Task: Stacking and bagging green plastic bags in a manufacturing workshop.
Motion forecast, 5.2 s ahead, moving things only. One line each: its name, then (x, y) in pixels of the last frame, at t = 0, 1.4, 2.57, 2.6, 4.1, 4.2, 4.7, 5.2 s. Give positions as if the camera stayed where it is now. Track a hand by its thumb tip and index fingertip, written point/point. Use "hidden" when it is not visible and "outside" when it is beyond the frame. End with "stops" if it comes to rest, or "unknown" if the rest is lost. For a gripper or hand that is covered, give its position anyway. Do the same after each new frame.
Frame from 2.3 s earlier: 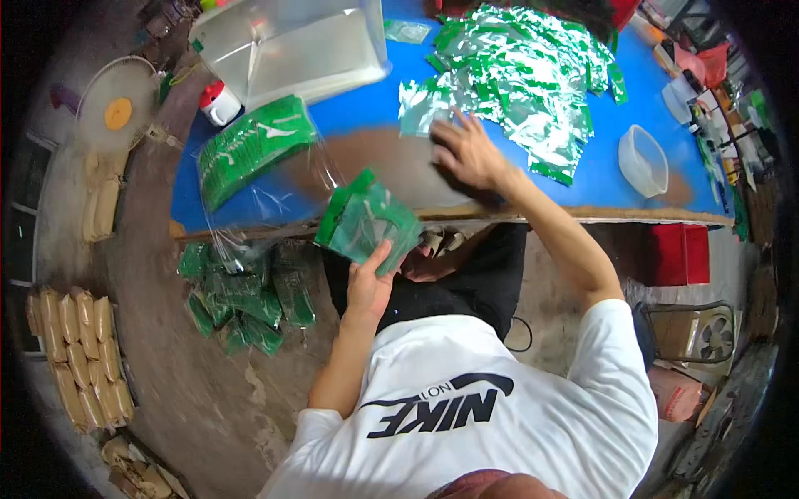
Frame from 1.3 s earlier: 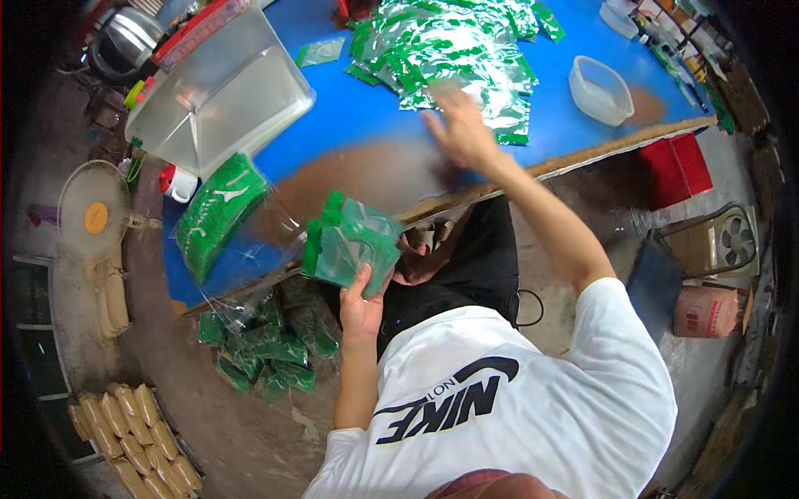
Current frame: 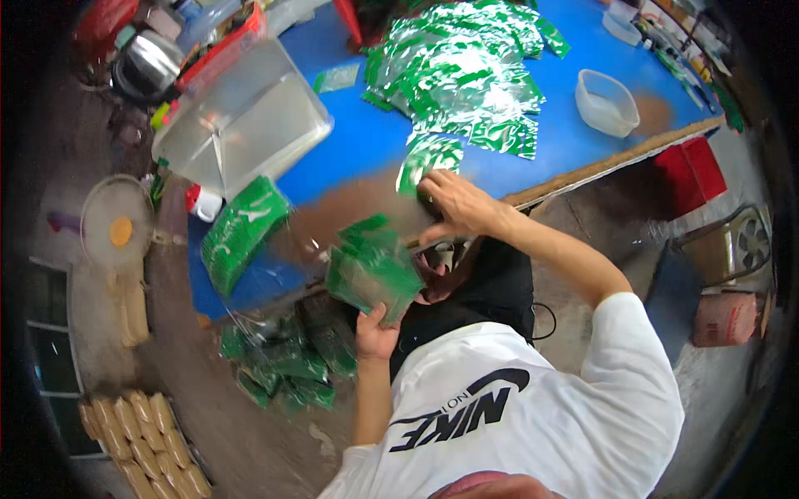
stack of green and clear pouches: (373, 271) (371, 275) (380, 264) (382, 262) (357, 281) (354, 276) (355, 277) (378, 288)
left hand: (379, 305)/(376, 278) (384, 298)/(376, 275) (389, 284)/(388, 264) (391, 280)/(391, 261) (368, 308)/(361, 286) (367, 300)/(364, 278) (361, 305)/(356, 283) (380, 323)/(377, 298)
right hand: (424, 228)/(421, 188) (406, 122)/(426, 90) (459, 236)/(432, 227) (445, 250)/(415, 242) (395, 211)/(387, 188) (395, 259)/(378, 243) (397, 201)/(378, 186) (405, 192)/(410, 162)

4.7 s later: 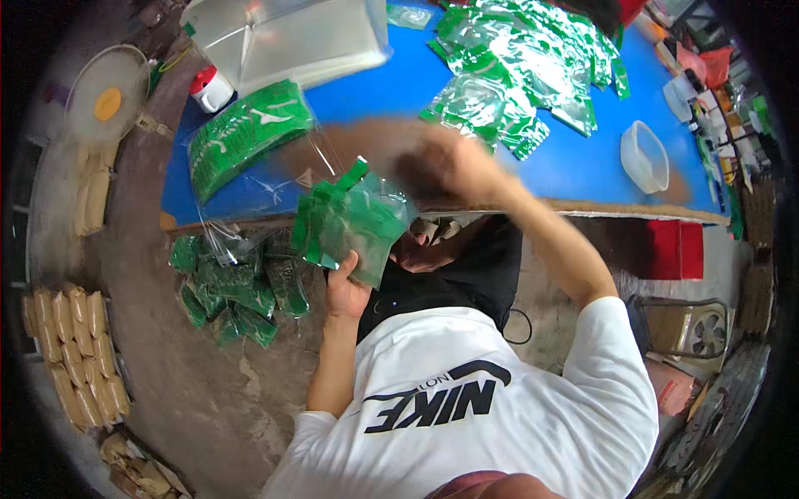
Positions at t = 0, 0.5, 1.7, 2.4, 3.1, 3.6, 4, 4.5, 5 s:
stack of green and clear pouches: (353, 223) (375, 242) (386, 232) (385, 230) (380, 222) (383, 248) (360, 245) (375, 215) (362, 229)
left hand: (353, 255)/(351, 230) (368, 280)/(368, 252) (382, 263)/(387, 238) (380, 256)/(387, 231) (375, 253)/(379, 227) (373, 268)/(381, 238) (355, 286)/(356, 246) (368, 253)/(372, 228) (372, 258)/(366, 232)
right hand: (430, 160)/(415, 138) (442, 155)/(458, 128) (457, 195)/(482, 161) (451, 223)/(429, 189) (488, 236)/(478, 204) (469, 220)/(455, 205) (450, 212)/(449, 187) (484, 125)/(506, 105) (467, 219)/(454, 188)

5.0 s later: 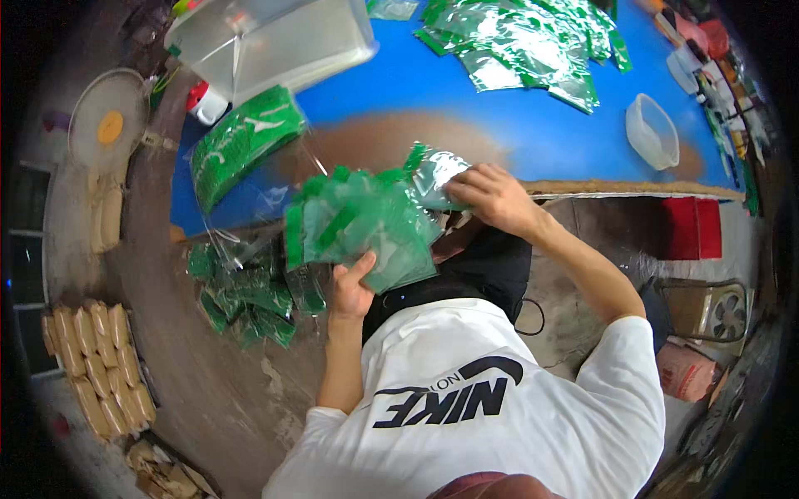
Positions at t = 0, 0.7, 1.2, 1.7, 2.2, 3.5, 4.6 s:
stack of green and clear pouches: (362, 227) (352, 221) (369, 226) (389, 212) (396, 213) (383, 107) (410, 128)
left hand: (373, 255)/(366, 229) (378, 241)/(375, 222) (379, 257)/(375, 236) (392, 237)/(392, 219) (394, 234)/(397, 216) (400, 152)/(380, 118) (422, 170)/(369, 106)
right hand: (469, 209)/(451, 178) (403, 261)/(393, 226) (447, 173)/(457, 126) (484, 161)/(467, 140) (561, 111)/(573, 85) (426, 166)/(450, 79) (420, 171)/(427, 101)

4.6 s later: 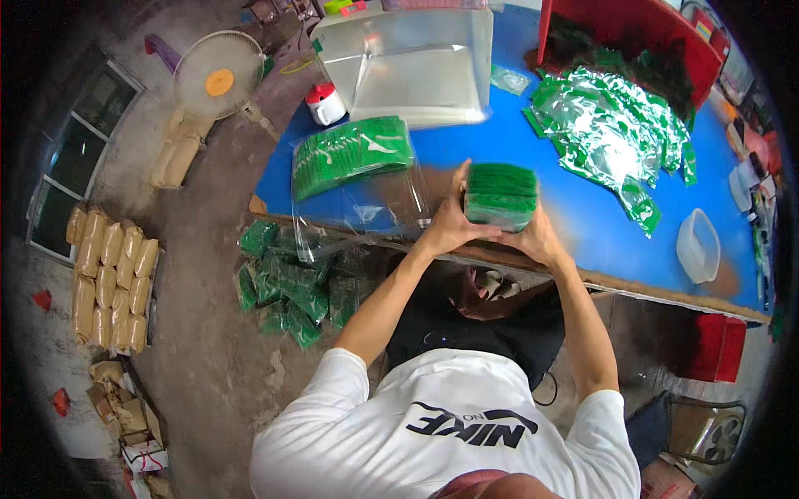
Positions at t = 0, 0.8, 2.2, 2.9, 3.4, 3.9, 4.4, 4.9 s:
stack of green and clear pouches: (501, 196) (493, 220) (517, 236) (496, 269) (485, 282) (486, 276) (479, 241) (461, 227)
large clear bag of green pouches: (353, 168) (353, 168) (353, 168) (353, 168) (353, 168) (360, 169) (394, 199) (428, 199)
left hand: (501, 234)/(472, 165) (499, 257)/(501, 211) (500, 263)/(497, 214) (463, 254)/(463, 221) (440, 250)/(418, 213) (355, 201)/(351, 198) (426, 197)/(424, 204) (449, 190)/(441, 192)
right hand: (497, 235)/(520, 176) (513, 240)/(519, 209) (524, 258)/(610, 202) (488, 292)/(506, 246) (496, 276)/(496, 256) (504, 259)/(491, 249) (482, 224)/(473, 223) (458, 199)/(442, 208)

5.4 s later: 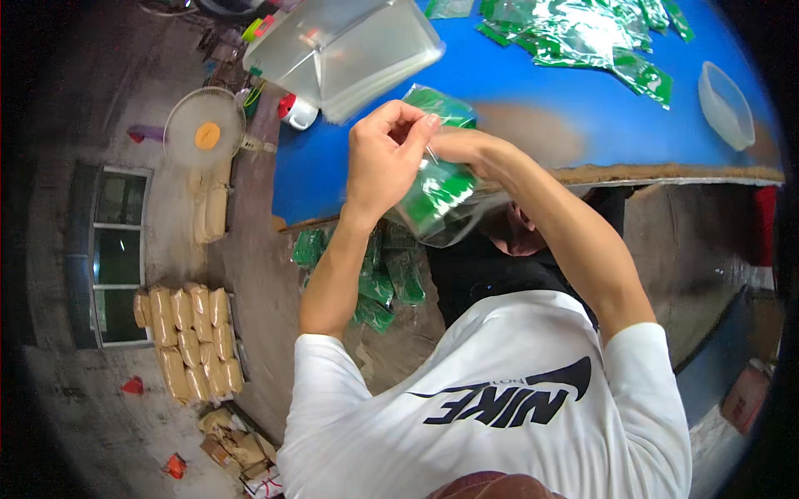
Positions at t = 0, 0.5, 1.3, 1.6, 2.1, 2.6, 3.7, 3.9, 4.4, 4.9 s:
stack of green and clear pouches: (437, 187) (425, 141) hidden hidden hidden hidden hidden hidden hidden hidden
large clear bag of green pouches: (432, 166) (417, 164) (431, 162) (442, 161) (449, 151) (444, 163) (454, 141) (403, 167) (353, 151) (345, 159)
loose heap of shiny green pouches: (578, 22) (578, 22) (578, 22) (578, 22) (578, 22) (578, 22) (580, 14) (572, 16) (581, 31) (542, 36)
stack of green and clear pouches: hidden hidden hidden hidden hidden hidden hidden hidden (653, 83) (635, 132)
left hand: (434, 121)/(430, 127) (373, 93)/(385, 87) (398, 161)/(387, 143) (416, 155)/(399, 124) (397, 141)/(393, 120) (399, 159)/(399, 129) (476, 161)/(468, 115) (414, 191)/(408, 142) (390, 164)/(385, 142) (525, 244)/(529, 244)
right hand: (401, 146)/(404, 149) (476, 116)/(445, 122) (453, 115)/(466, 126) (462, 109)/(473, 122) (480, 87)/(493, 111) (453, 196)/(469, 207) (550, 18)/outside (522, 44)/(531, 11) (521, 52)/(525, 30) (653, 198)/(656, 155)

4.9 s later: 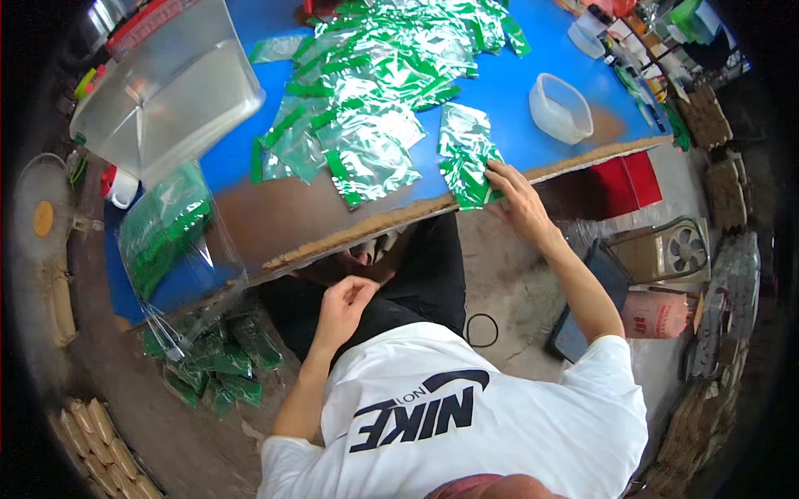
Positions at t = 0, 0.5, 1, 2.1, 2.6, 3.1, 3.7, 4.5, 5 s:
stack of green and clear pouches: (467, 156) (455, 157) (472, 143) (421, 229) (336, 245) (322, 247) (291, 268) (275, 277) (267, 293)
left hand: (371, 287)/(375, 286) (430, 267)/(421, 240) (413, 276)/(415, 267) (415, 257)/(416, 242) (356, 260)/(358, 249) (344, 264)/(340, 250) (317, 282)/(312, 268) (298, 293)/(293, 273) (294, 302)/(287, 279)
right hand: (490, 209)/(489, 171) (477, 179)/(468, 170) (485, 146)/(475, 115) (425, 241)/(425, 223) (390, 222)/(368, 206) (383, 234)/(364, 210) (346, 239)/(333, 207) (310, 190)/(301, 151) (311, 238)/(294, 216)

